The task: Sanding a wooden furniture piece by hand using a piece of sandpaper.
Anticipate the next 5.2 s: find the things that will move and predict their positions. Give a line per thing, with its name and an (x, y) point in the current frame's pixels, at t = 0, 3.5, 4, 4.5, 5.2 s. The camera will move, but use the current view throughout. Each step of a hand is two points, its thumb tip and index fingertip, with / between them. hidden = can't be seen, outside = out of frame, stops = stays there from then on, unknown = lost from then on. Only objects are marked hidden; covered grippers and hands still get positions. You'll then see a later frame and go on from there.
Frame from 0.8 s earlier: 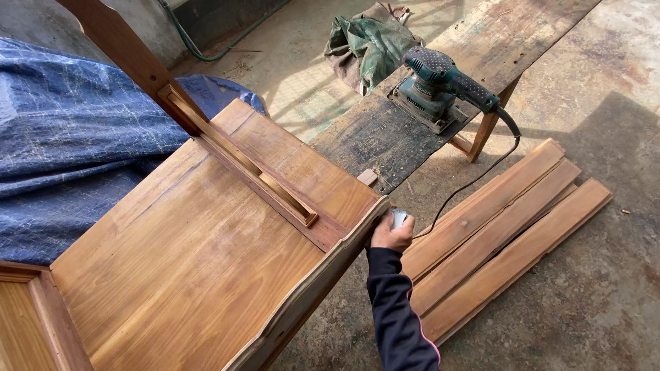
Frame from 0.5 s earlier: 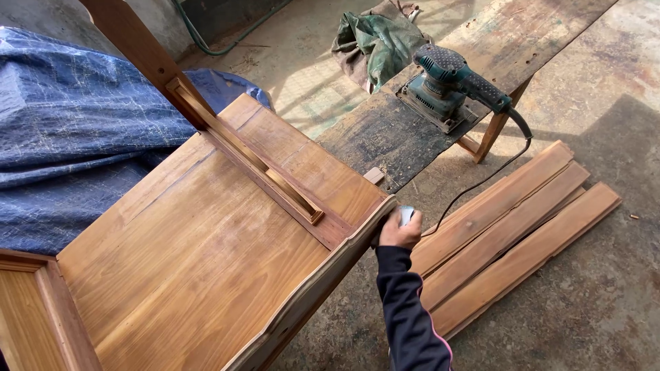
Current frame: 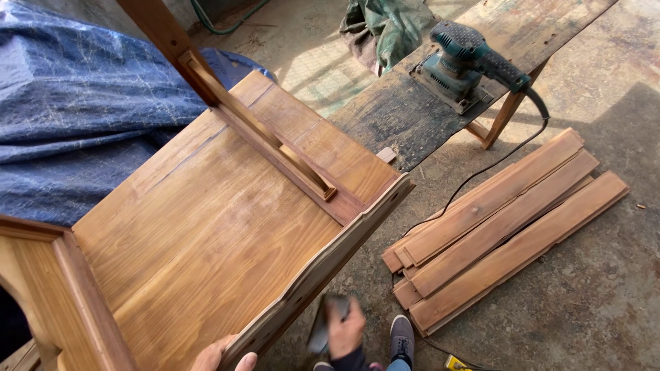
folded blue-and-gray sandpaper: (328, 319) (321, 272) (249, 343) (238, 362) (239, 360)
right hand: (335, 300)/(340, 299) (331, 259)/(335, 250) (251, 337)/(259, 330) (244, 352)/(248, 346) (237, 358)/(242, 356)

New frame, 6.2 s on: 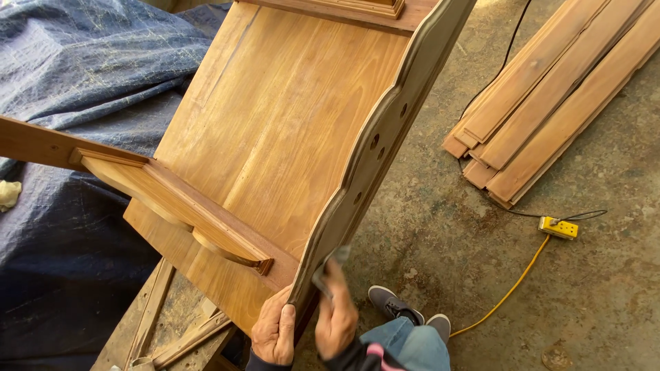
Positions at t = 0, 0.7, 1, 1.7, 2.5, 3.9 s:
folded blue-and-gray sandpaper: (330, 268) (315, 306) (343, 255) (312, 296) (330, 283) (319, 309)
left hand: (288, 308)/(291, 289) (294, 311)/(296, 288) (292, 324)/(292, 295) (289, 330)/(297, 300) (288, 322)/(294, 295) (276, 312)/(293, 293)
right hand: (329, 283)/(333, 261) (307, 329)/(312, 303) (336, 267)/(334, 257) (310, 313)/(316, 288) (330, 285)/(328, 272) (316, 313)/(318, 298)

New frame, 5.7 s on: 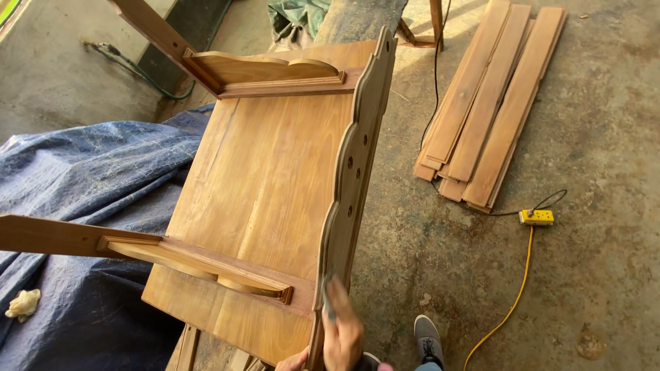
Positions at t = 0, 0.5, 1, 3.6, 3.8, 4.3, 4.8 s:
folded blue-and-gray sandpaper: (328, 295) (349, 284) (343, 279) (378, 182) (384, 183) (385, 175) (374, 228)
right hand: (332, 305)/(327, 287) (351, 294)/(347, 277) (345, 286)/(342, 265) (376, 186)/(374, 200) (386, 180)/(390, 201) (383, 177)/(383, 196) (368, 240)/(368, 243)

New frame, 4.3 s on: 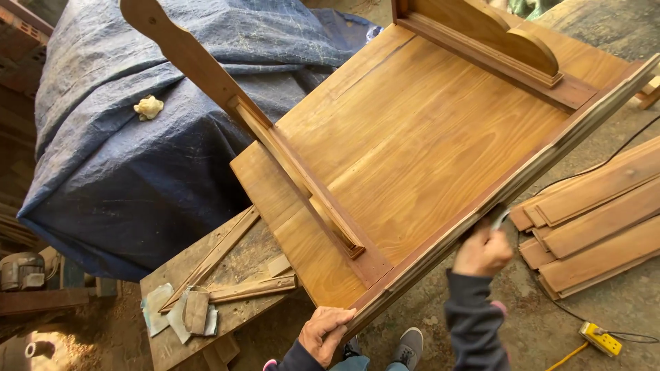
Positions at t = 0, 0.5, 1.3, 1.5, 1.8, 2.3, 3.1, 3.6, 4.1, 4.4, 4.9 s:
folded blue-and-gray sandpaper: (496, 218) (444, 262) (386, 306) (321, 350) (331, 338) (336, 334) (323, 323) (332, 307) (330, 310) (336, 328) (358, 306)
left hand: (343, 329)/(351, 313) (341, 331)/(350, 315) (315, 327)/(330, 324) (314, 321)/(328, 319) (310, 320)/(328, 317) (311, 327)/(325, 322) (309, 314)/(321, 309) (299, 323)/(311, 318) (297, 327)/(313, 326) (300, 325)/(315, 322) (310, 323)/(324, 317)
right hand: (493, 219)/(476, 236) (431, 270)/(427, 270) (372, 317)/(367, 318) (321, 350)/(329, 339) (324, 345)/(331, 333) (332, 334)/(337, 334) (325, 319)/(326, 329) (325, 307)/(326, 322) (325, 307)/(327, 319) (341, 333)/(338, 341) (346, 320)/(350, 313)

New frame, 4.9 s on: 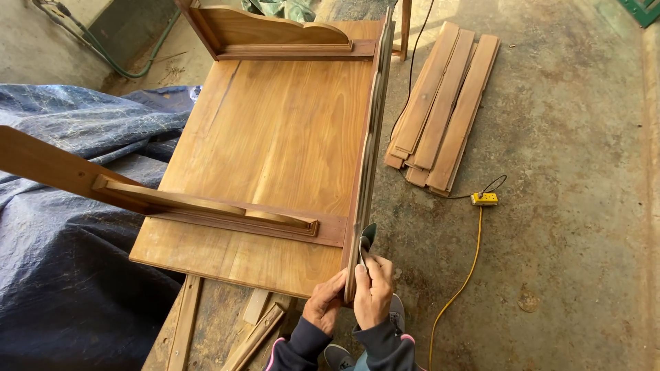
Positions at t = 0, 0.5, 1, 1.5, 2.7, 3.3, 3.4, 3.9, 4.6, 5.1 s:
folded blue-and-gray sandpaper: (366, 243) (373, 261) (377, 250) (368, 276) (373, 187) (383, 151) (380, 199) (378, 183) (306, 263) (194, 251)
left hand: (338, 301)/(347, 276) (344, 298)/(352, 273) (342, 305)/(353, 279) (344, 306)/(355, 283) (374, 267)/(353, 250) (375, 254)/(365, 243) (375, 253)/(364, 242) (386, 252)/(374, 239) (321, 283)/(305, 283) (330, 306)/(320, 301)
right hand: (365, 260)/(364, 257) (369, 268)/(368, 269) (374, 266)/(372, 271) (366, 285)/(367, 290) (381, 195)/(378, 180) (391, 167)/(385, 157) (392, 194)/(383, 187) (394, 183)/(384, 174) (319, 267)/(306, 262) (214, 255)/(192, 254)

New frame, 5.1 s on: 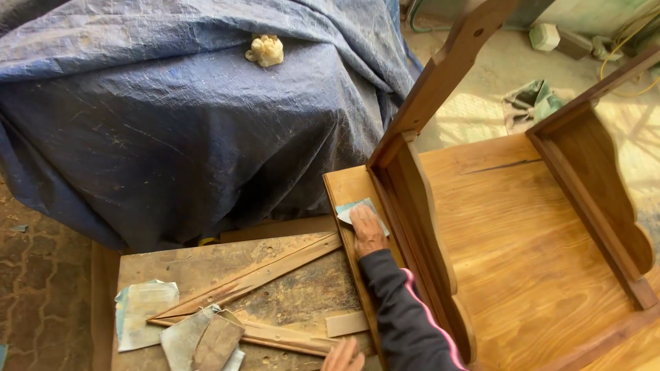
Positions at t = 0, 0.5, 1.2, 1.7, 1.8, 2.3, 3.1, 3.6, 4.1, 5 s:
folded blue-and-gray sandpaper: (359, 214) (375, 241) (411, 328) (376, 273) (354, 222) (348, 188) (370, 237) (367, 214) (350, 190) (363, 221)
left hand: (361, 363)/(359, 349) (349, 320)/(350, 295) (413, 356)/(407, 314) (363, 288)/(386, 273) (351, 242)/(368, 224) (347, 209)/(362, 188) (377, 273)/(383, 246) (371, 249)/(382, 224) (359, 217)/(365, 197) (372, 247)/(379, 223)
right hand: (364, 234)/(356, 214) (373, 262)/(373, 241) outside/(495, 354) unknown

